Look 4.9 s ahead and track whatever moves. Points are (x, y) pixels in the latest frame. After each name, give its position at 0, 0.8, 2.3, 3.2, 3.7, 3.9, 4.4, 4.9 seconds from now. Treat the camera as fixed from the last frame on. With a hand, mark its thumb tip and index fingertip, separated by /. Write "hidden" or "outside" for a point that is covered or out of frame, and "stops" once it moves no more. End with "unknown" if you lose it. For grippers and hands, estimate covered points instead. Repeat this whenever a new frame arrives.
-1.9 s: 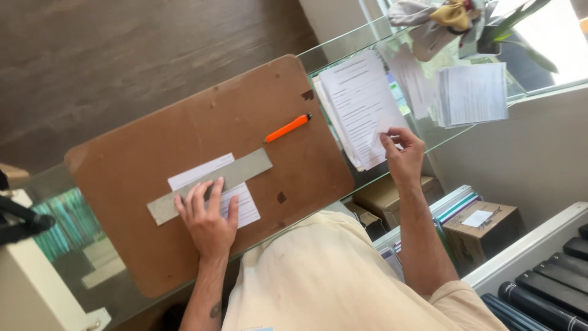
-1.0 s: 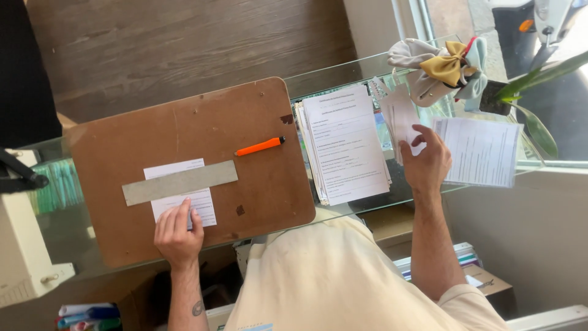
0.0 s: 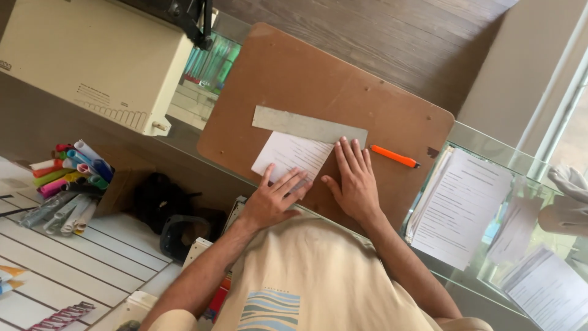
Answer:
metal ruler: (310, 128) (308, 114) (308, 114) (308, 114) (308, 114) (308, 114) (306, 107) (334, 70)
trimmed printed sheet: (294, 160) (343, 192) (541, 292) (548, 294) stops
printed paper form: (460, 208) (460, 208) (460, 208) (463, 229) (327, 174) (287, 154) (279, 146) (285, 144)
left hand: (306, 216)/(313, 183) (324, 215)/(319, 218) (439, 248)/(434, 231) (448, 281)/(455, 258) (313, 161)/(308, 150) (275, 143)/(266, 132) (274, 158)/(279, 143) (282, 170)/(284, 152)
right hand: (321, 178)/(336, 144) (374, 195)/(372, 180) outside (480, 233)/(484, 226) (372, 173)/(367, 161) (344, 151)/(349, 134) (328, 137)/(337, 109) (368, 108)/(369, 94)

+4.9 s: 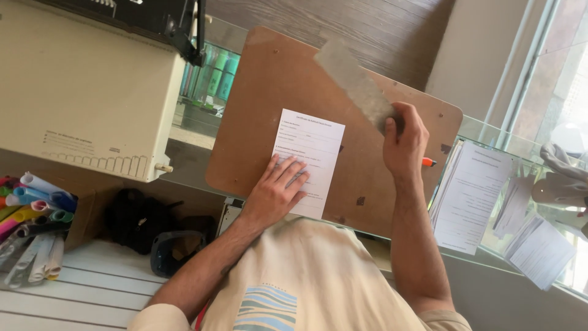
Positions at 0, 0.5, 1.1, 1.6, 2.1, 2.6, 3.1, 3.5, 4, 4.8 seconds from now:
metal ruler: (356, 85) (318, 142) stops
orange utility knife: (425, 162) (425, 162) (425, 162) (425, 162) (425, 162) (425, 162) (425, 162) (425, 162) (401, 140) (305, 124)
left hand: (306, 192)/(308, 174) (332, 183)/(331, 153) (335, 183)/(331, 148) (333, 182)/(332, 148) (333, 181)/(332, 148) (333, 182)/(331, 148) (333, 182)/(332, 148) (331, 183)/(330, 148) (333, 182)/(331, 148) (331, 179)/(324, 153)
right hand: (390, 120)/(391, 106) (335, 165)/(342, 139) (339, 175)/(348, 156) (338, 176)/(348, 154) (338, 176)/(348, 154) (337, 176)/(346, 156) (338, 176)/(346, 156) (372, 170)/(378, 153) (400, 143)/(401, 138) (317, 129)/(300, 121)

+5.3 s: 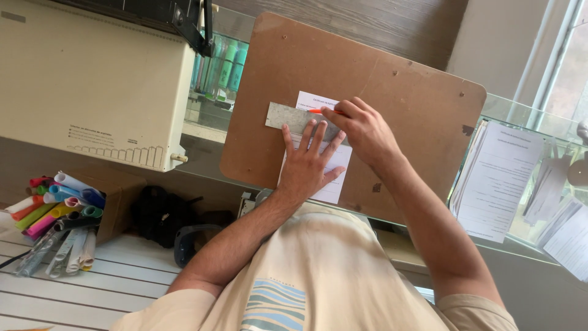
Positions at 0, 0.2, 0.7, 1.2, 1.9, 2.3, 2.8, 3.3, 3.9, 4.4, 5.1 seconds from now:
metal ruler: (326, 130) (325, 129) (327, 129) (325, 130) (329, 131) (329, 131) (329, 131) (322, 132) (366, 100) (410, 125) (346, 121)
orange utility knife: (328, 113) (348, 119) (390, 130) (437, 145) stops
printed paper form: (318, 148) (318, 148) (318, 148) (318, 148) (314, 157) (310, 159) (314, 158) (312, 161) (310, 159) (326, 152) (338, 145)
paper strip with printed heading: hidden hidden hidden hidden (331, 107) (315, 74) (299, 56) stops
left hand: (344, 166)/(342, 134) (344, 166)/(343, 133) (345, 167)/(344, 133) (344, 169)/(341, 135) (351, 152)/(338, 115) (346, 121)/(324, 81) (316, 172)/(324, 166) (312, 209)/(322, 175) (326, 187)/(324, 156) (322, 178)/(330, 156) (346, 183)/(346, 147)
right hand: (338, 116)/(323, 111) (361, 123)/(346, 116) (403, 137)/(388, 130) (430, 151)/(441, 138) (315, 187)/(325, 154) (315, 188)/(324, 153) (324, 184)/(334, 151) (349, 153)/(360, 128) (387, 151)/(390, 122) (403, 165)/(428, 144) (364, 143)/(367, 128)

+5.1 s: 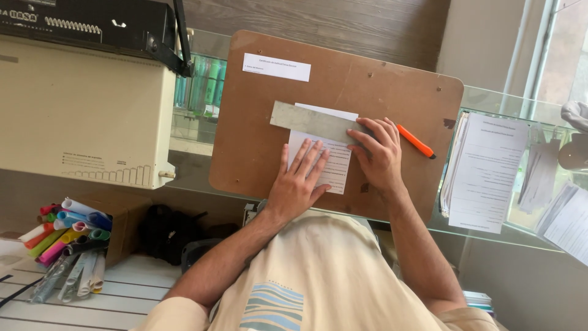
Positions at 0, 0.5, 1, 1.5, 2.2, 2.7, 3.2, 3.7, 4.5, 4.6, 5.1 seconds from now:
orange utility knife: (416, 142) (416, 142) (416, 142) (416, 142) (416, 142) (416, 142) (421, 133) (315, 113) (330, 115) (340, 117) (397, 128)
left hand: (333, 186)/(329, 151) (345, 171)/(337, 134) stops
right hand: (347, 145)/(349, 131) (344, 150)/(349, 134) (344, 158)/(347, 145) (345, 159)/(347, 146) (344, 159)/(347, 146) (357, 155)/(356, 142) (425, 137)/(424, 139) (330, 119)/(313, 112) (339, 117)/(322, 115) (353, 119)/(334, 117) (411, 133)/(392, 128)

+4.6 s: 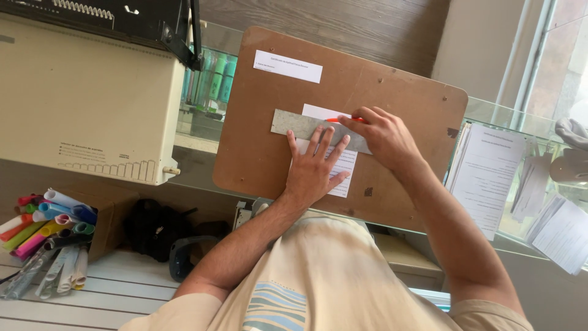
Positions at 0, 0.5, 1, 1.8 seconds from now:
orange utility knife: (348, 120) (402, 134) (410, 142) (410, 142)
left hand: (348, 171)/(347, 138) (348, 172)/(347, 139) (345, 172)/(336, 146) (322, 119)/(323, 108)
right hand: (361, 123)/(342, 120) (415, 140)/(397, 134) (375, 161)/(394, 141) (328, 180)/(335, 153)

